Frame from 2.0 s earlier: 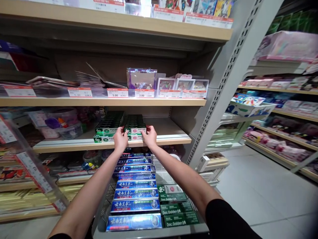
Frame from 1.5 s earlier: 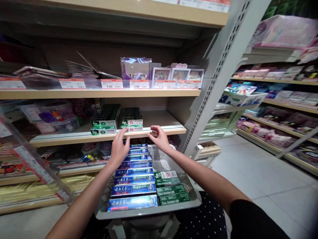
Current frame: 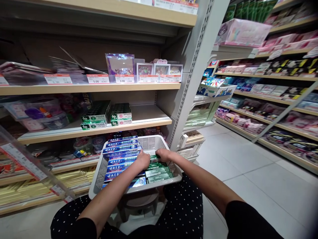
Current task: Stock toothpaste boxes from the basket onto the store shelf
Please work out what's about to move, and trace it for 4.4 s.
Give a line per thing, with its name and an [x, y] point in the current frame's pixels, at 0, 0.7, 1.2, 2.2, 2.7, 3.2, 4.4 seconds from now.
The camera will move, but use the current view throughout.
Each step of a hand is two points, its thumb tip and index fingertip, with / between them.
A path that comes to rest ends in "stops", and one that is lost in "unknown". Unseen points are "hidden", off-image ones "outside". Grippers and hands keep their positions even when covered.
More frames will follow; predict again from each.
green and white toothpaste box: [155, 157] [149, 138] [122, 119] [122, 121] stops
green and white toothpaste box: hidden hidden hidden hidden [154, 165] [157, 167] [129, 161]
left hand: [147, 163]/[149, 160] [141, 139]/[139, 134] [113, 119]/[110, 116] [114, 118]/[110, 111] [151, 183]/[154, 168] [153, 180]/[157, 168] [120, 163]/[115, 158]
right hand: [161, 162]/[158, 160] [154, 139]/[155, 133] [129, 117]/[132, 114] [128, 116]/[132, 110] [165, 179]/[157, 168] [166, 175]/[156, 165] [137, 158]/[142, 158]

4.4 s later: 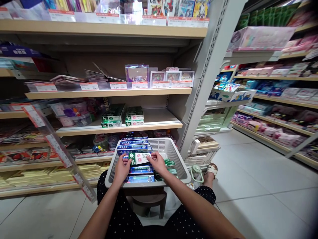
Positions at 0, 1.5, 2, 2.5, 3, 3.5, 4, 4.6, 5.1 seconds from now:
green and white toothpaste box: [140, 158] [135, 120] [135, 120] [135, 117] [135, 117] [135, 117] [135, 117] [135, 117] hidden
green and white toothpaste box: hidden [140, 152] [140, 152] [140, 152] [140, 152] [140, 152] [139, 155] [139, 154] [135, 121]
left hand: [132, 159]/[128, 154] [128, 118]/[125, 115] [128, 117]/[126, 115] [127, 119]/[124, 114] [129, 151]/[128, 151] [129, 153]/[131, 153] [131, 156]/[129, 155] [130, 153]/[128, 153] [127, 120]/[125, 118]
right hand: [148, 156]/[151, 156] [140, 118]/[144, 116] [140, 117]/[144, 115] [141, 117]/[146, 114] [151, 148]/[152, 145] [149, 153]/[150, 153] [148, 156]/[150, 153] [147, 155]/[150, 152] [141, 121]/[144, 118]

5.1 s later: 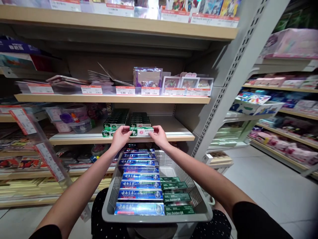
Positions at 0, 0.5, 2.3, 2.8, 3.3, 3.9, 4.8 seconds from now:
green and white toothpaste box: hidden hidden [170, 185] [167, 185] [170, 178] [140, 172] [145, 168]
green and white toothpaste box: hidden hidden [167, 191] [165, 191] [169, 184] [139, 176] [143, 172]
green and white toothpaste box: hidden hidden [169, 198] [167, 198] [171, 191] [139, 181] [143, 178]
green and white toothpaste box: hidden hidden [172, 205] [170, 205] [175, 197] [139, 188] [142, 184]
right hand: [150, 132]/[152, 128] [149, 128]/[151, 124] [184, 208]/[173, 182] [182, 205]/[170, 179] [184, 194]/[174, 171] [147, 195]/[144, 166] [156, 169]/[157, 165]

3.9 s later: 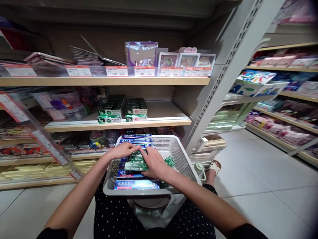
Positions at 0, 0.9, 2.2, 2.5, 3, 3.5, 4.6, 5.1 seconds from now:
green and white toothpaste box: [136, 155] [141, 151] [137, 113] stops
green and white toothpaste box: [136, 159] [141, 155] [141, 155] [141, 155] [141, 155] [140, 154] [140, 153] [137, 122]
left hand: [140, 148]/[140, 152] [132, 151]/[130, 151] [129, 111]/[128, 109] [129, 111]/[128, 108] [128, 119]/[128, 112] [125, 148]/[124, 151] [128, 151]/[127, 151] [127, 121]/[125, 119]
right hand: [143, 174]/[140, 149] [151, 152]/[153, 148] [146, 111]/[146, 110] [147, 111]/[146, 111] [147, 115]/[151, 109] [151, 149]/[153, 149] [150, 150]/[150, 148] [149, 120]/[149, 118]

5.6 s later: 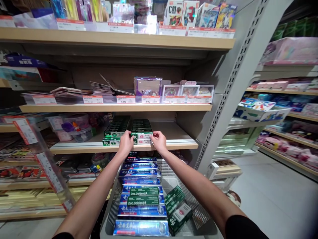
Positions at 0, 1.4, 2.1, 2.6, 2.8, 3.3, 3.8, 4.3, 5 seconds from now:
green and white toothpaste box: [144, 191] [144, 191] [144, 190] [144, 189] [144, 188] [143, 187] [142, 149] [141, 138] [141, 134]
left hand: [133, 137]/[132, 133] [133, 135]/[132, 130] [132, 195]/[136, 190] [132, 187]/[136, 183] [133, 187]/[135, 183] [132, 186]/[129, 184] [132, 150]/[129, 148] [133, 136]/[132, 134] [131, 135]/[132, 132]
right hand: [150, 136]/[152, 134] [150, 134]/[151, 132] [160, 188]/[155, 181] [157, 189]/[155, 181] [157, 187]/[155, 181] [156, 187]/[155, 181] [153, 150]/[155, 146] [150, 136]/[152, 134] [151, 133]/[151, 132]

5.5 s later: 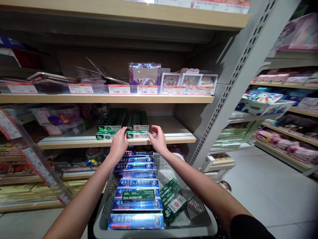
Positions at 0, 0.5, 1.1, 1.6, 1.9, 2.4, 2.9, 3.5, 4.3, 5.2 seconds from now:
green and white toothpaste box: [138, 195] [138, 195] [138, 194] [138, 188] [138, 184] [137, 132] [137, 133] [138, 135] stops
bunch of green toothpaste boxes: [173, 200] [173, 200] [173, 200] [173, 200] [173, 200] [173, 200] [173, 200] [173, 200] [175, 215] outside
left hand: [126, 134]/[128, 126] [121, 185]/[126, 177] [126, 199]/[131, 185] [126, 191]/[126, 180] [125, 184]/[122, 180] [127, 131]/[125, 128] [129, 129]/[127, 127] [129, 127]/[126, 122] [170, 211]/[169, 192] [125, 194]/[128, 188]
right hand: [149, 132]/[151, 126] [156, 186]/[151, 180] [152, 196]/[149, 186] [151, 189]/[150, 181] [151, 185]/[152, 176] [146, 132]/[148, 128] [147, 129]/[148, 126] [147, 127]/[149, 124] [176, 212]/[163, 192] [146, 214]/[140, 179]

